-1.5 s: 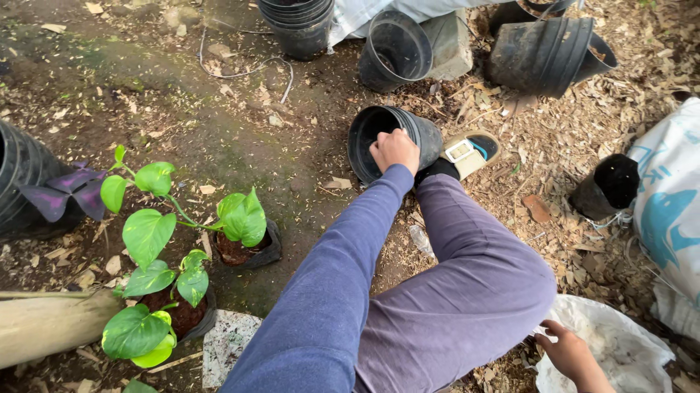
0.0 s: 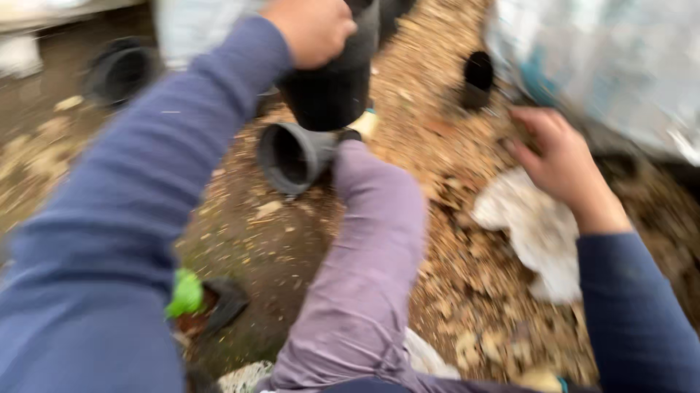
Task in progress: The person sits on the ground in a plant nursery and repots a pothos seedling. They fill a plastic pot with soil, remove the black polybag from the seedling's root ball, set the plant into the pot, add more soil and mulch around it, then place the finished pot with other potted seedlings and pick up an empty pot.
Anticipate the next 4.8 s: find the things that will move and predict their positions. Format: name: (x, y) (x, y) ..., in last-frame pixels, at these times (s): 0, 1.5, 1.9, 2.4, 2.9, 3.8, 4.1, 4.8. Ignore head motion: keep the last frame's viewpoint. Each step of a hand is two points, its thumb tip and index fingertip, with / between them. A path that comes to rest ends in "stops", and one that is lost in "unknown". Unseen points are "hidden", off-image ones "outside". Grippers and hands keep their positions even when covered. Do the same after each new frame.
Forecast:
black plastic pot: hidden (474, 243) (479, 243) (483, 242) (544, 245) (518, 274) stops
short stack of black plastic pots: (328, 71) (445, 260) (440, 252) (452, 262) (434, 260) (452, 94) (395, 116) (287, 158)
left hand: (347, 33)/(337, 37) (477, 243)/(462, 218) (485, 248)/(471, 225) (462, 178)/(448, 170) (432, 231)/(411, 219) (433, 78)/(429, 75) unknown
right hand: (511, 147)/(516, 112) (487, 263)/(483, 261) (486, 263)/(482, 265) (496, 253)/(494, 256) (554, 258)/(557, 256) (541, 299)/(558, 286) (576, 283)/(594, 275) (526, 270)/(540, 259)

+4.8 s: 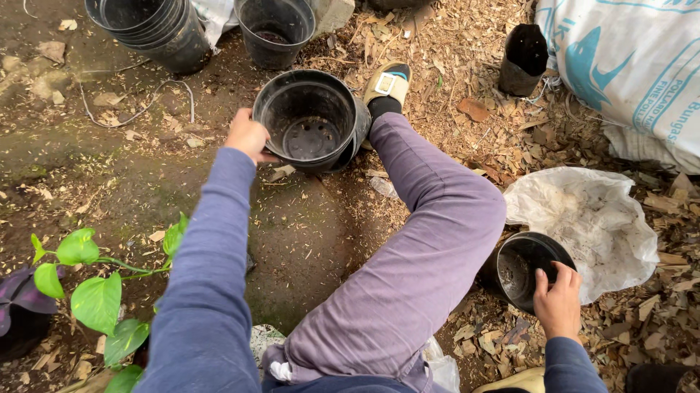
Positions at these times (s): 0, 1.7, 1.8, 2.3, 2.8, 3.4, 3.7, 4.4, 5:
short stack of black plastic pots: (306, 120) (204, 93) (204, 93) (204, 93) (204, 93) hidden hidden hidden hidden
crumpled white sack: (585, 224) (585, 224) (585, 224) (585, 224) (585, 224) (585, 224) (580, 229) (667, 223) (640, 231)
left hand: (264, 134)/(260, 114) (306, 4)/outside outside unknown
right hand: (539, 270)/(556, 260) (537, 224)/(550, 212) (544, 232)/(557, 222) (535, 258)/(553, 250) (569, 283)/(601, 287) (551, 253)/(574, 245) (559, 241)/(565, 209) (654, 213)/(682, 193) (614, 216)/(633, 200)

